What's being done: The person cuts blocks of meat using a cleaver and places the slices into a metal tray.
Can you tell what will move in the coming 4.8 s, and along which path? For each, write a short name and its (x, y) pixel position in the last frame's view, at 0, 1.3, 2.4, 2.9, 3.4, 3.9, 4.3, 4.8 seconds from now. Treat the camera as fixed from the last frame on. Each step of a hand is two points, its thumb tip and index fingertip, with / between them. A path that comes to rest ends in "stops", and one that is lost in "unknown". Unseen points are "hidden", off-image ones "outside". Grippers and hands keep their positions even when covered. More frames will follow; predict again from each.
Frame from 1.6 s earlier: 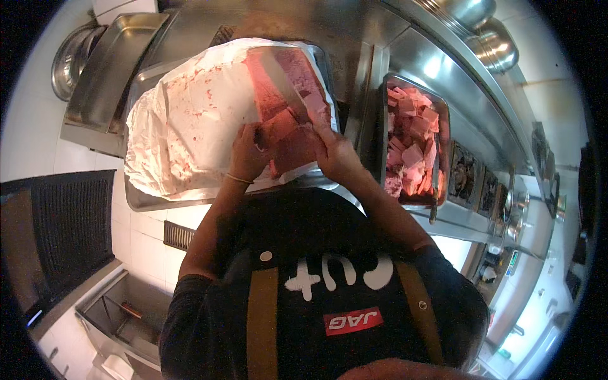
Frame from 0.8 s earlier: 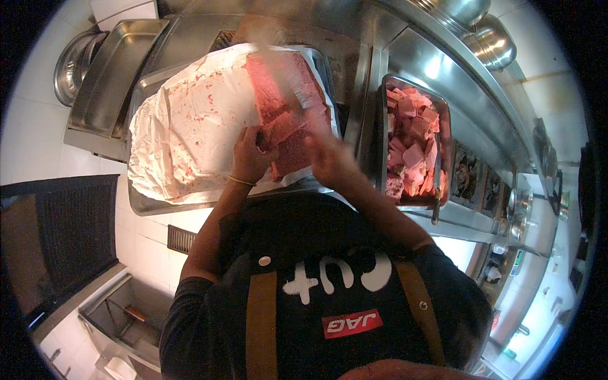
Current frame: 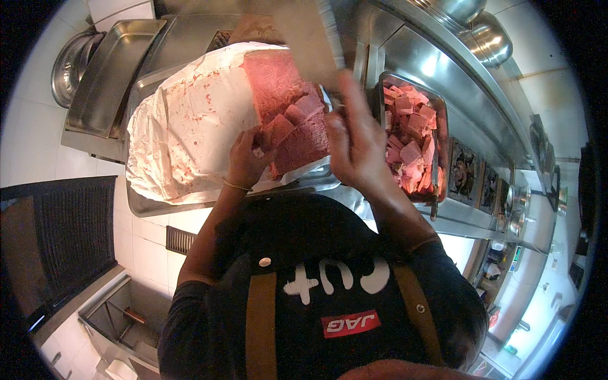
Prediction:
steel cleaver with metal handle: (315, 46) (282, 99) (279, 56) (287, 47) (273, 70) (275, 82) (363, 71) (435, 124)
bunch of narrow pink meat slices: (276, 131) (276, 130) (281, 126) (279, 125) (280, 125) (280, 123) (301, 107) (252, 119)
left hand: (272, 150)/(261, 132) (269, 142)/(260, 124) (275, 144)/(265, 129) (272, 142)/(263, 129) (273, 142)/(266, 135) (274, 139)/(267, 130) (301, 125)/(294, 87) (253, 110)/(245, 102)
right hand: (324, 116)/(337, 71) (313, 140)/(305, 113) (309, 127)/(307, 85) (315, 126)/(314, 86) (306, 137)/(306, 99) (309, 143)/(308, 113) (383, 146)/(393, 117) (435, 174)/(447, 158)

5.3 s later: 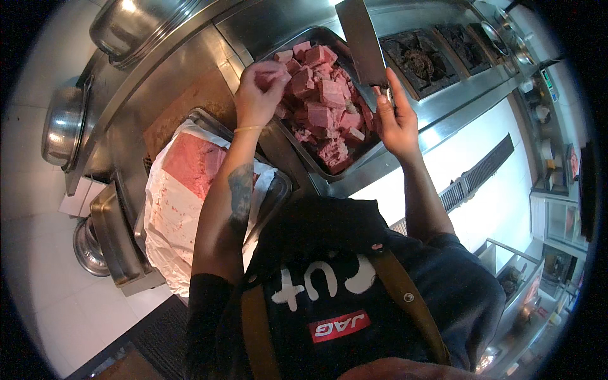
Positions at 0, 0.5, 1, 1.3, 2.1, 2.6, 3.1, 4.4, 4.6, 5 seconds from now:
steel cleaver with metal handle: (363, 46) (381, 57) (335, 54) (371, 51) (351, 72) stops
long knife with black handle: (359, 81) (359, 81) (359, 81) (359, 81) (359, 81) (368, 101) (369, 92) (121, 175) (122, 178) hidden
bunch of square pink meat pieces: (217, 163) (218, 159) (206, 156) (282, 100) hidden hidden hidden hidden hidden hidden
small pink meat piece: (217, 193) (217, 193) (217, 193) (215, 190) (210, 185) (222, 163) hidden hidden hidden hidden
left hand: (285, 79)/(265, 66) (222, 167)/(213, 148) (217, 158)/(210, 153) (293, 109)/(279, 88) (221, 190)/(211, 181) (234, 167)/(229, 155) (258, 143)/(251, 135) (123, 166)/(122, 160) (131, 169)/(128, 160) (182, 184)/(172, 165)
right hand: (383, 99)/(389, 74) (391, 100)/(396, 80) (357, 98)/(361, 75) (384, 96)/(391, 76) (387, 94)/(392, 77) (396, 146)/(394, 124) (455, 65)/(457, 61) (72, 165)/(86, 165) (87, 166)/(99, 166) (149, 211)/(152, 209)

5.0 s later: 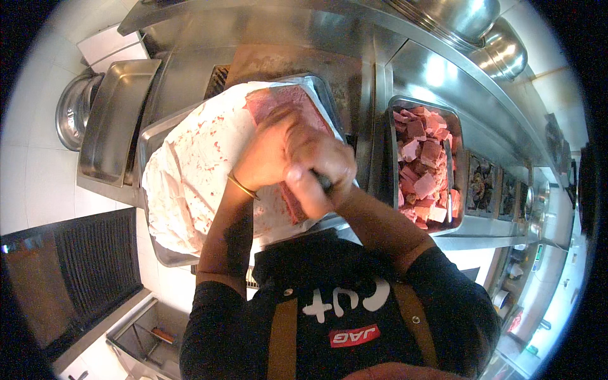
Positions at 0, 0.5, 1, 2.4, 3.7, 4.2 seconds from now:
left hand: (310, 156)/(310, 125) (328, 140)/(313, 135) (325, 131)/(308, 133) (356, 233)/(339, 242) (387, 308)/(374, 312) (386, 266)/(379, 247)
right hand: (287, 170)/(298, 173) (307, 187)/(309, 181) (294, 178)/(301, 172) (336, 309)/(340, 304) (367, 379)/(373, 369) (367, 315)/(375, 307)

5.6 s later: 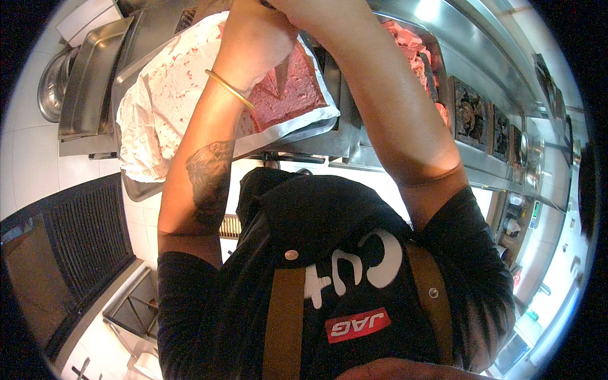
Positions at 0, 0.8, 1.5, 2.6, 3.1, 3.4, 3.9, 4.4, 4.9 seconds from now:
long knife with black handle: (281, 74) (279, 77) (266, 47) (260, 21) (308, 90) (335, 137) (257, 54) (254, 26) (247, 2)
left hand: (297, 17)/(297, 4) (284, 34)/(287, 20) outside unknown

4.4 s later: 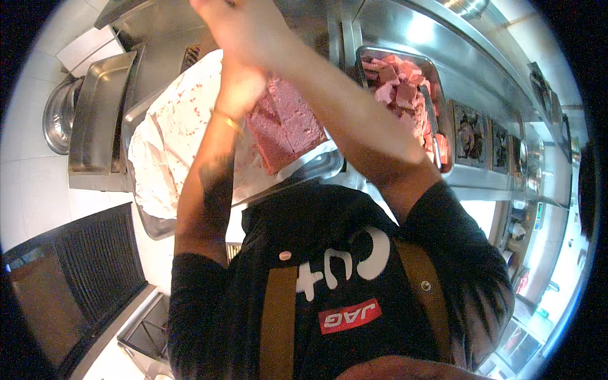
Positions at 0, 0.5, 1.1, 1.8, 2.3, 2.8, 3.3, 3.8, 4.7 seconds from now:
long knife with black handle: (273, 84) (268, 65) (263, 60) (255, 44) (299, 125) (334, 199) (273, 87) (265, 67) (252, 31)
left hand: (275, 44)/(271, 36) (287, 3)/outside (274, 4)/outside outside (331, 130)/(330, 111) (325, 203)/(326, 146) (278, 46)/(279, 32) (252, 48)/(250, 30) outside
right hand: outside/(215, 9) outside outside outside (287, 106)/(280, 94) (311, 198)/(325, 193) outside/(220, 20) outside outside

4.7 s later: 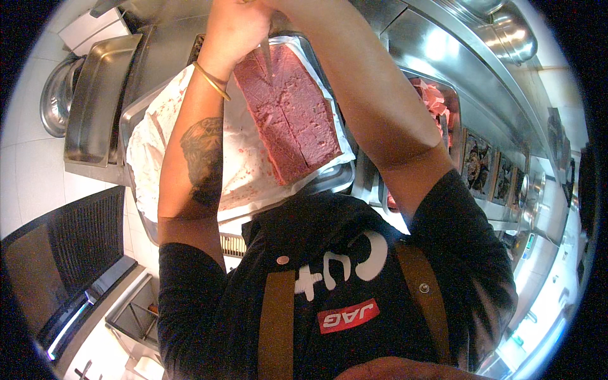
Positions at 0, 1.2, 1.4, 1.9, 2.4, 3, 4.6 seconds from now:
long knife with black handle: (266, 52) (254, 48) (261, 60) (296, 125) (323, 179) (282, 38) (243, 23)
left hand: outside outside outside (348, 242)/(351, 225) (305, 176)/(313, 141) outside outside

